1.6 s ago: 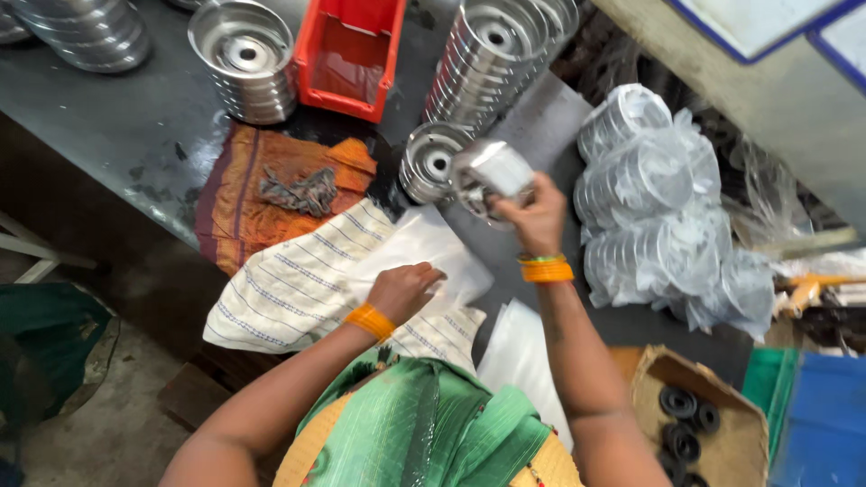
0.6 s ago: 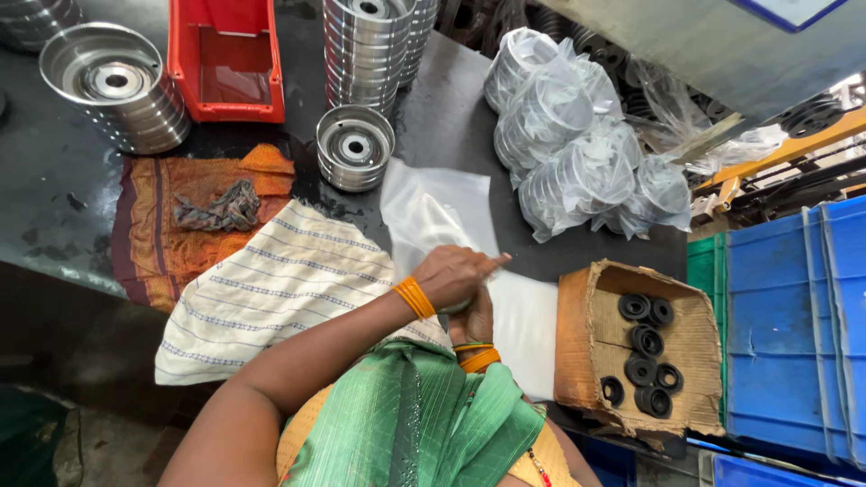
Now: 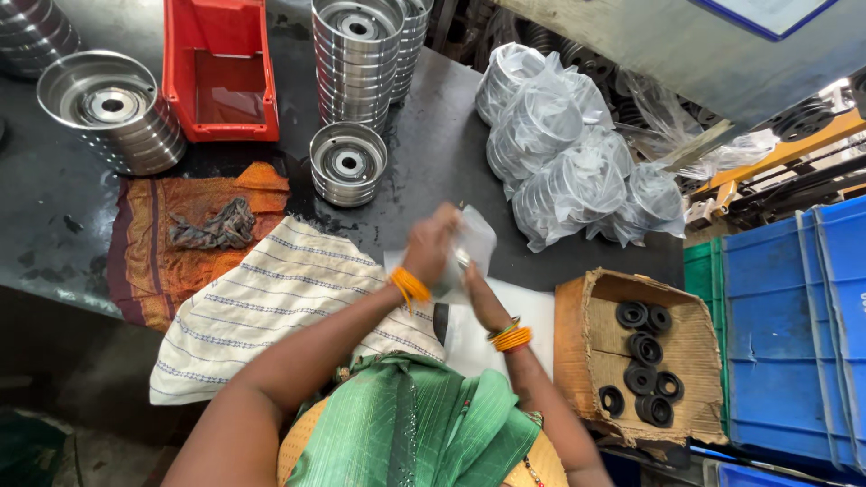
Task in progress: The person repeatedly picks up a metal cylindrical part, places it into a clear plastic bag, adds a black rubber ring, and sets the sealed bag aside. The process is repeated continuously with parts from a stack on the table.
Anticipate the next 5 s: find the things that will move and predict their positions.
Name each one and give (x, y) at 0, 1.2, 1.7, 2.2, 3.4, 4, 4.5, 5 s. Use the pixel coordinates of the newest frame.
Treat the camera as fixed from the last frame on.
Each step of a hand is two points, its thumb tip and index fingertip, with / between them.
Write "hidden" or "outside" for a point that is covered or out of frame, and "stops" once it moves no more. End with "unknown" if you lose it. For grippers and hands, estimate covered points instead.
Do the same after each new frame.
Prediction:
round steel pulley: (457, 254) (442, 265) (423, 275) (414, 276) hidden (416, 259) (423, 283) (468, 198)
clear plastic bag: (457, 249) (443, 260) (428, 277) (426, 270) (431, 223) (417, 263) (421, 284) (468, 198)
black rubber ring: hidden hidden (617, 320) (420, 268) hidden hidden (424, 299) hidden
left hand: (457, 240)/(462, 225) (429, 296)/(434, 293) (383, 252)/(385, 251) (411, 281)/(405, 252) (451, 257)/(445, 247) (407, 262)/(384, 220) (392, 312)/(386, 258) (401, 306)/(385, 256)
right hand: (468, 272)/(457, 266) (603, 386)/(612, 373) (593, 329)/(615, 311) (414, 287)/(422, 255) (387, 264)/(375, 245) (428, 228)/(429, 216) (428, 274)/(446, 257) (466, 223)/(481, 206)

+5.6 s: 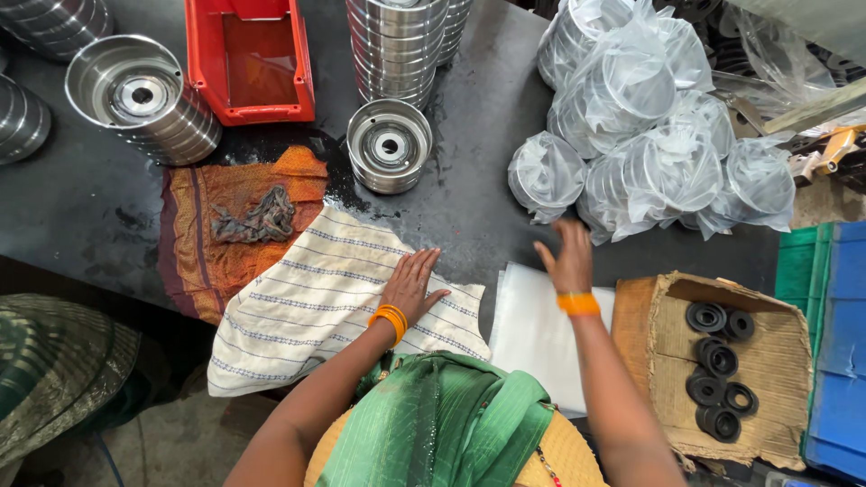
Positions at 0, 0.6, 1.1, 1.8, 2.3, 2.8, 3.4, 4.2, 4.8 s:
round steel pulley: (388, 139) (388, 139) (388, 139) (388, 139) (388, 139) (388, 139) (394, 158) (473, 288) (483, 285)
clear plastic bag: hidden (552, 334) (611, 288) (494, 297) (471, 278) (448, 270) (302, 257) (428, 252) (456, 254)
left hand: (449, 293)/(435, 248) (444, 294)/(433, 254) (455, 288)/(448, 257) (455, 272)/(477, 268) (423, 253)/(396, 224) (396, 268)/(396, 249) (278, 285)/(280, 268) (461, 286)/(479, 257) (515, 323)/(539, 303)
right hand: (535, 248)/(552, 229) (533, 335)/(536, 333) (605, 319)/(607, 323) (544, 308)/(557, 290) (510, 298)/(516, 301) (499, 288)/(489, 298) (407, 199)/(412, 182) (494, 302)/(489, 291) (510, 302)/(494, 284)

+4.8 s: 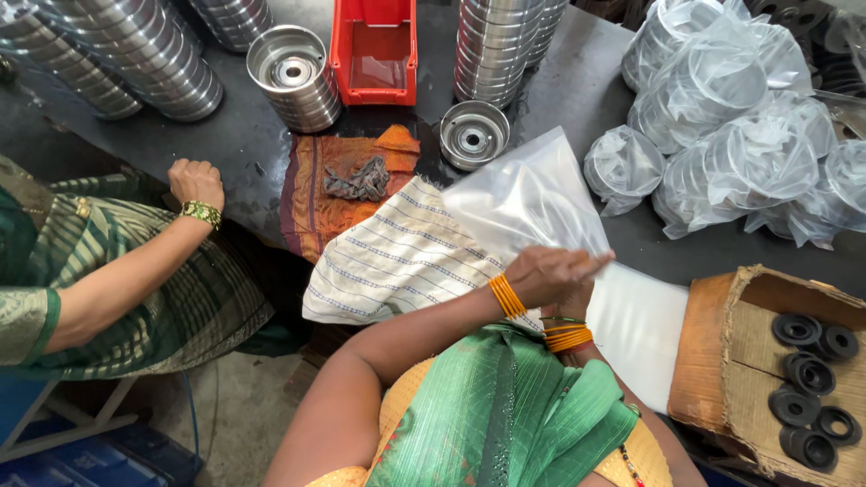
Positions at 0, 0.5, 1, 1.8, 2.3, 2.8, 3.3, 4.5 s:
round steel pulley: (552, 250) (543, 253) (529, 240) (529, 226) (519, 249) (514, 240) (513, 236) hidden
clear plastic bag: (530, 203) (547, 247) (525, 234) (529, 226) (526, 253) (523, 245) (524, 232) (542, 193)
black rubber ring: hidden hidden hidden hidden (812, 355) (804, 326) (516, 238) hidden
left hand: (581, 274)/(608, 251) (531, 206)/(536, 210) (507, 259)/(515, 264) (529, 264)/(522, 262) (483, 227)/(482, 230) (515, 263)/(510, 220) (516, 262)/(512, 220) (555, 234)/(546, 220)
right hand: (578, 258)/(564, 242) (539, 278)/(538, 276) (536, 257)/(533, 244) (760, 385)/(826, 387) (786, 344)/(827, 353) (780, 296)/(783, 294) (520, 223)/(519, 220) (553, 223)/(506, 214)

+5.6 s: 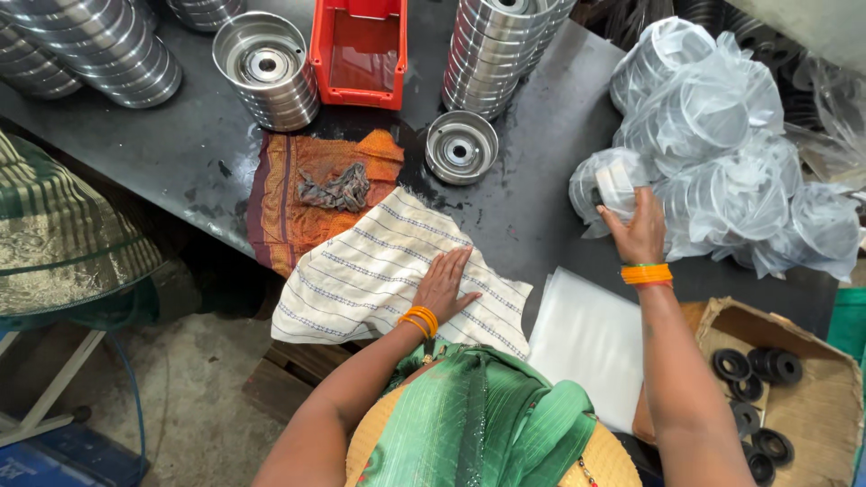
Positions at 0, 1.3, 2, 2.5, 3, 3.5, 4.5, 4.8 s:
round steel pulley: (460, 146) (460, 146) (460, 146) (460, 146) (460, 146) (458, 140) (519, 245) (532, 214)
clear plastic bag: (589, 345) (589, 345) (625, 313) (530, 274) (493, 279) (343, 196) (502, 186) (532, 171)
left hand: (480, 294)/(467, 246) (478, 283)/(473, 253) (558, 314)/(554, 297) (490, 273)/(494, 269) (470, 286)/(459, 262) (311, 218)/(297, 203) (536, 234)/(560, 209) (533, 231)/(552, 204)
right hand: (599, 212)/(626, 198) (574, 360)/(587, 354) (605, 347)/(609, 345) (569, 310)/(565, 303) (517, 275)/(507, 293) (461, 180)/(461, 167) (536, 259)/(537, 236) (567, 239)/(551, 217)

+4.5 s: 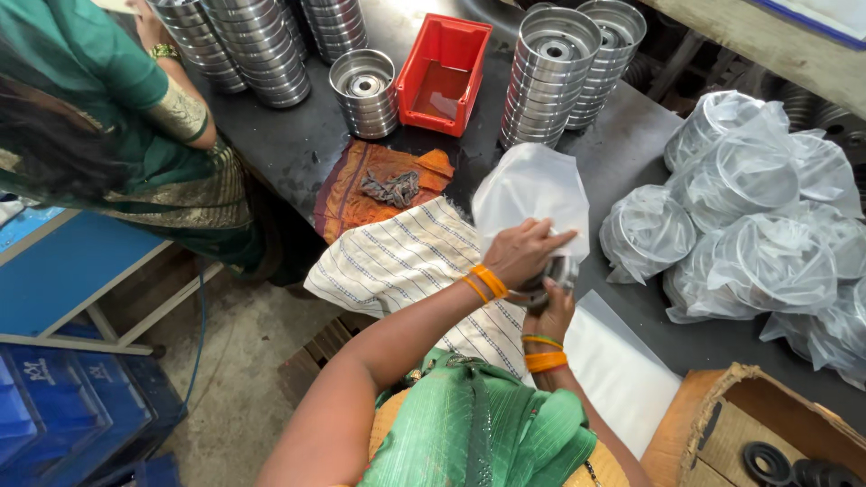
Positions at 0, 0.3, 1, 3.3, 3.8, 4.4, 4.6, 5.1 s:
round steel pulley: (544, 275) (564, 252) (535, 247) (524, 270) stops
clear plastic bag: (530, 206) (560, 197) (539, 239) (532, 274) (533, 264) (540, 263) (548, 239) (550, 242)
left hand: (552, 253)/(577, 232) (549, 249)/(570, 227) (557, 302)/(559, 292) (498, 259)/(491, 246) (521, 282)/(519, 242) (502, 259)/(495, 230) (548, 252)/(555, 238) (559, 274)/(552, 263)
right hand: (551, 281)/(558, 264) (587, 272)/(577, 251) (555, 255)/(544, 248) unknown

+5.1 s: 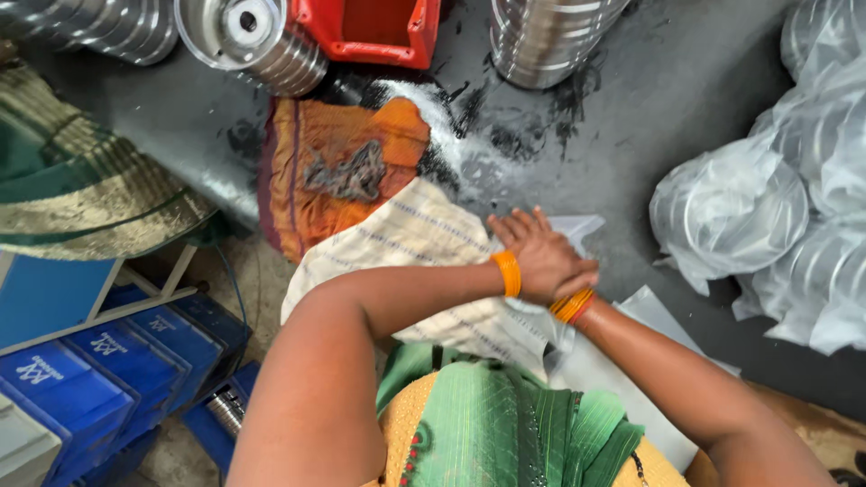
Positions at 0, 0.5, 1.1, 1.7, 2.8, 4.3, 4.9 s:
round steel pulley: (534, 275) (535, 274) (726, 241) (764, 224) stops
clear plastic bag: (571, 241) (536, 287) (727, 241) (757, 232) stops
round steel pulley: hidden hidden hidden hidden (560, 7) (583, 379) (619, 323)
clear plastic bag: hidden hidden (636, 434) (636, 434) (568, 314) (544, 274) (614, 291)
left hand: (584, 293)/(574, 261) (512, 319)/(487, 255) (516, 310)/(503, 262) (518, 307)/(509, 264) (517, 327)/(484, 287) (568, 293)/(579, 267) (620, 420)/(648, 413)
right hand: (506, 273)/(495, 222) (552, 252)/(568, 233) (693, 293)/(741, 278) (623, 372)/(660, 366) (599, 324)/(606, 330) (630, 376)/(634, 352) (645, 316)/(628, 286)

